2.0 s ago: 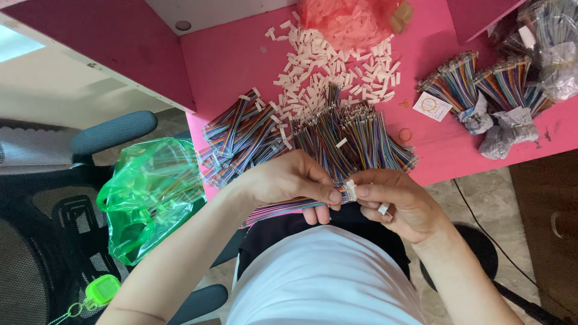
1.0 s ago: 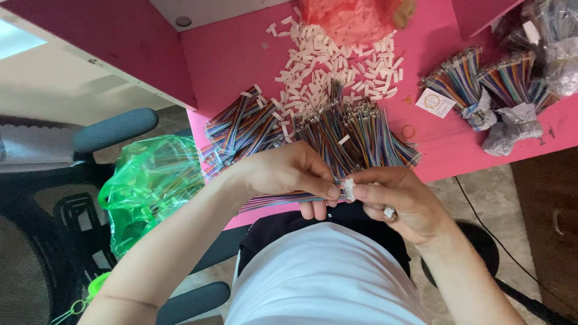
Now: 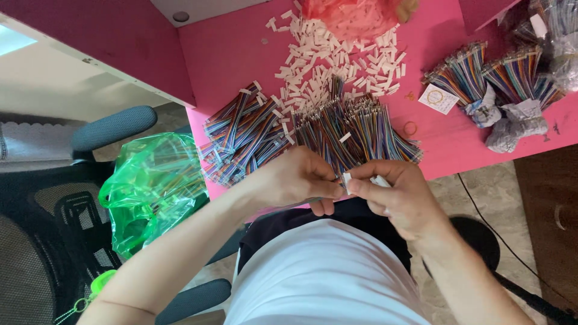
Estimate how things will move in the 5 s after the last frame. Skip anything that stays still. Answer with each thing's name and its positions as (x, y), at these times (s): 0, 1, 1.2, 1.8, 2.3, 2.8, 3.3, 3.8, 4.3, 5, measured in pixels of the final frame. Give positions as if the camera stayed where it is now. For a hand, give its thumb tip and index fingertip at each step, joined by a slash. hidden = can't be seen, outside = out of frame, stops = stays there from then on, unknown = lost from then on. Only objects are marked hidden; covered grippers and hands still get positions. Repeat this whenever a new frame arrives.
rainbow ribbon cable: (294, 200) (320, 180) (321, 179) (231, 143) (223, 119) stops
rainbow ribbon cable: hidden hidden hidden hidden hidden (386, 134) (389, 142) (373, 129) (360, 118) (341, 155)
white plastic connector: (347, 183) (343, 182) (343, 179) (284, 143) (250, 122) stops
handful of white plastic connectors: (381, 183) (373, 183) (372, 182) (377, 195) (398, 197) (421, 198) (410, 193) (399, 187) (390, 181) (378, 208)
left hand: (338, 193)/(334, 201) (332, 186)/(323, 196) (335, 186)/(329, 197) (277, 142)/(274, 135) (365, 167)/(362, 157) (389, 171)/(397, 160) (375, 182)/(382, 166) (377, 171)/(376, 165) (363, 150)/(373, 147) (340, 108)/(355, 106)
right hand: (353, 189)/(347, 184) (350, 184)/(346, 179) (351, 180)/(347, 179) (358, 185)/(363, 192) (358, 198)/(352, 185) (424, 188)/(412, 188) (398, 172)/(398, 177) (390, 170)/(384, 174) (364, 175)/(363, 185) (352, 206)/(349, 206)

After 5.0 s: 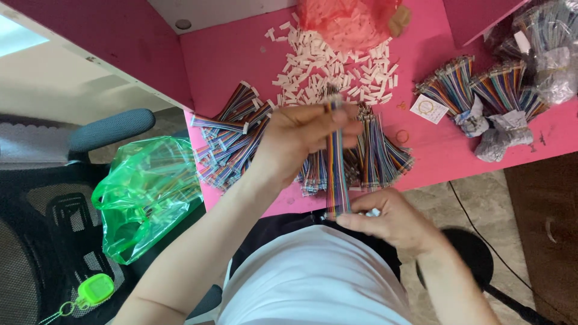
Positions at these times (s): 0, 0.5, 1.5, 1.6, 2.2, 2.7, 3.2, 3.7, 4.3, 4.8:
rainbow ribbon cable: (337, 161) (325, 193) (312, 188) (312, 192) (310, 208) (312, 215) (300, 208) stops
white plastic connector: hidden hidden hidden hidden (360, 174) (351, 191) (359, 193) (361, 193) (359, 191) (357, 189)
handful of white plastic connectors: (372, 213) (374, 205) (378, 189) (378, 198) (383, 194) (387, 199) (391, 204) (396, 210) hidden hidden
left hand: (336, 115)/(351, 113) (361, 168)/(365, 171) (342, 159)/(349, 165) (343, 163)/(350, 168) (344, 192)/(349, 199) (348, 206)/(352, 211) (343, 202)/(341, 210) stops
right hand: (346, 210)/(343, 211) (384, 142)/(376, 165) (375, 157)/(359, 163) (372, 155)/(357, 166) (372, 175)/(353, 164) (363, 193)/(350, 191) (371, 194)/(355, 187) (374, 193)/(357, 186) (373, 192)/(357, 184) (370, 192)/(358, 181)

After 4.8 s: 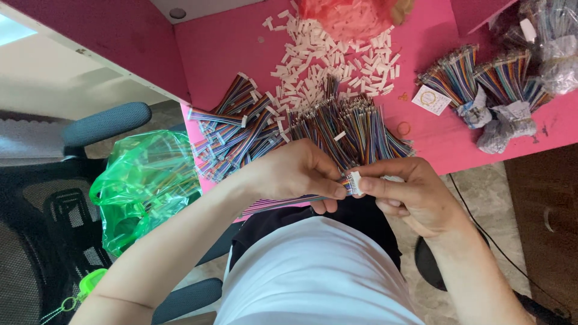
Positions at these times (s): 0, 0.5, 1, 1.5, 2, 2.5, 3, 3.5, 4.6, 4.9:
rainbow ribbon cable: (294, 200) (290, 198) (292, 200) (298, 187) (281, 173) hidden hidden hidden hidden hidden
rainbow ribbon cable: hidden hidden hidden hidden hidden (375, 146) (366, 139) (342, 134) (328, 182) (325, 184)
white plastic connector: (356, 182) (342, 179) (342, 187) (342, 176) (325, 160) hidden hidden hidden hidden hidden
left hand: (343, 194)/(341, 201) (339, 189)/(330, 197) (333, 191)/(330, 202) (333, 184)/(325, 197) (310, 163)/(307, 169) (284, 137)/(282, 115) (355, 174)/(357, 170) (345, 136)/(357, 133) (357, 157)/(364, 164) (353, 155)/(361, 164)
right hand: (369, 185)/(356, 175) (351, 181)/(348, 176) (350, 189)/(345, 183) (352, 179)/(347, 172) (362, 167)/(357, 164) (369, 175)/(382, 174) (379, 175)/(376, 175) (357, 181)/(357, 187) (376, 139)/(364, 148) (376, 141)/(373, 160)

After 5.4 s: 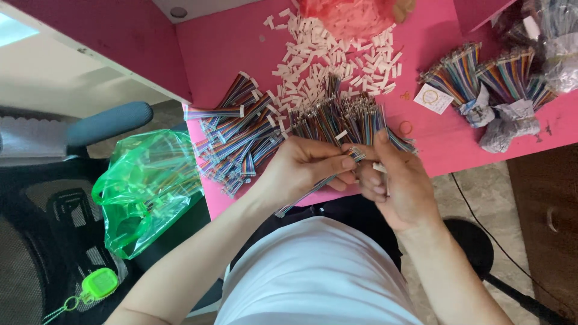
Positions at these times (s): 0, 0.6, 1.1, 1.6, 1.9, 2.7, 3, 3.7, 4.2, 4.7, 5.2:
rainbow ribbon cable: (317, 185) (310, 201) (302, 204) (298, 203) (295, 201) (294, 208) (293, 201) (303, 181) (241, 148) hidden hidden
rainbow ribbon cable: hidden hidden hidden hidden hidden hidden hidden hidden hidden (375, 148) (351, 132)
white plastic connector: hidden (348, 167) (357, 185) (356, 185) (353, 183) (348, 180) (347, 181) (342, 175) hidden hidden hidden
handful of white plastic connectors: (381, 173) (373, 187) (384, 199) (387, 188) (389, 182) (382, 190) (384, 184) (374, 181) hidden hidden hidden
left hand: (347, 160)/(354, 165) (340, 182)/(347, 187) (341, 193)/(340, 202) (343, 194)/(340, 203) (342, 193)/(339, 201) (340, 187)/(336, 197) (335, 191)/(332, 201) (334, 182)/(324, 189) (285, 139)/(284, 139) (303, 139)/(300, 119) (358, 169)/(367, 167)
right hand: (384, 138)/(367, 160) (364, 167)/(350, 156) (370, 183)/(358, 179) (369, 185)/(357, 179) (364, 185)/(355, 179) (351, 184)/(350, 180) (353, 187)/(348, 181) (349, 176)/(346, 169) (376, 167)/(370, 168) (358, 181)/(379, 174) (365, 177)/(361, 179)

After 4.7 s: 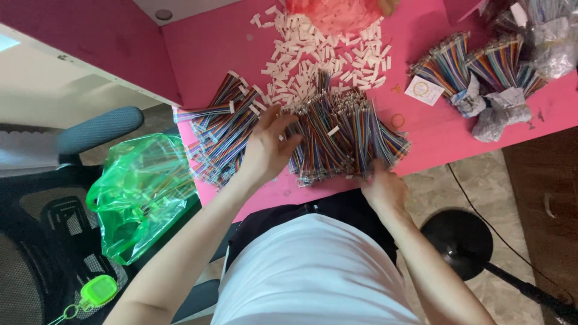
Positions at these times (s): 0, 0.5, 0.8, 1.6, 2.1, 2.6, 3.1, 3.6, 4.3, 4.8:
rainbow ribbon cable: (372, 144) (345, 130) (334, 130) (321, 184) (323, 182) (302, 186) (298, 199) (288, 201) (286, 199) (284, 196)
white plastic connector: hidden hidden hidden hidden hidden hidden (344, 186) (343, 183) (341, 179) (335, 174)
handful of white plastic connectors: hidden hidden hidden hidden hidden (359, 174) hidden hidden (373, 174) (367, 179)
left hand: (297, 139)/(294, 119) (352, 168)/(363, 165) (341, 143)/(349, 146) (349, 153)/(355, 157) (344, 157)/(354, 157) (329, 158)/(338, 164) (329, 182)/(336, 188) (326, 192)/(327, 198) (329, 192)/(326, 199) (330, 184)/(326, 193)
right hand: (356, 178)/(377, 170) (361, 176)/(357, 177) (347, 181)/(348, 187) (373, 142)/(356, 158) (369, 133)/(362, 157) (359, 167)/(344, 147) (350, 182)/(338, 177) (354, 180)/(345, 176) (350, 181)/(340, 175) (340, 176)/(336, 173)

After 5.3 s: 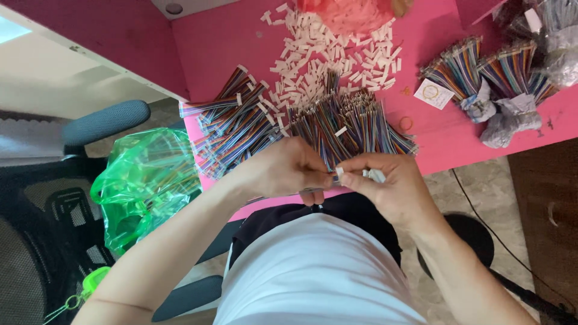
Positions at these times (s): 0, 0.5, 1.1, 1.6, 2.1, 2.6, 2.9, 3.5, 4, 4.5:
rainbow ribbon cable: (289, 192) (298, 185) (308, 173) (311, 172) (312, 169) (311, 168) (237, 135) hidden hidden hidden
rainbow ribbon cable: hidden hidden hidden hidden hidden hidden (396, 130) (392, 130) (383, 134) (369, 125)
handful of white plastic connectors: (375, 175) (376, 169) (376, 168) (371, 169) (371, 165) (370, 169) (377, 174) (392, 183) (404, 190) hidden
left hand: (328, 179)/(321, 192) (329, 171)/(330, 179) (335, 168)/(329, 175) (332, 182)/(321, 183) (332, 182)/(320, 187) (335, 176)/(323, 187) (278, 124)/(280, 121) (335, 159)/(334, 152) (371, 152)/(382, 150) (365, 153)/(378, 153)
right hand: (345, 176)/(342, 169) (348, 173)/(342, 166) (350, 164)/(346, 158) (349, 168)/(343, 163) (351, 168)/(344, 164) (346, 166)/(341, 162) (389, 149)/(389, 149) (403, 156)/(410, 163) (399, 166)/(392, 174) (370, 176)/(371, 189)

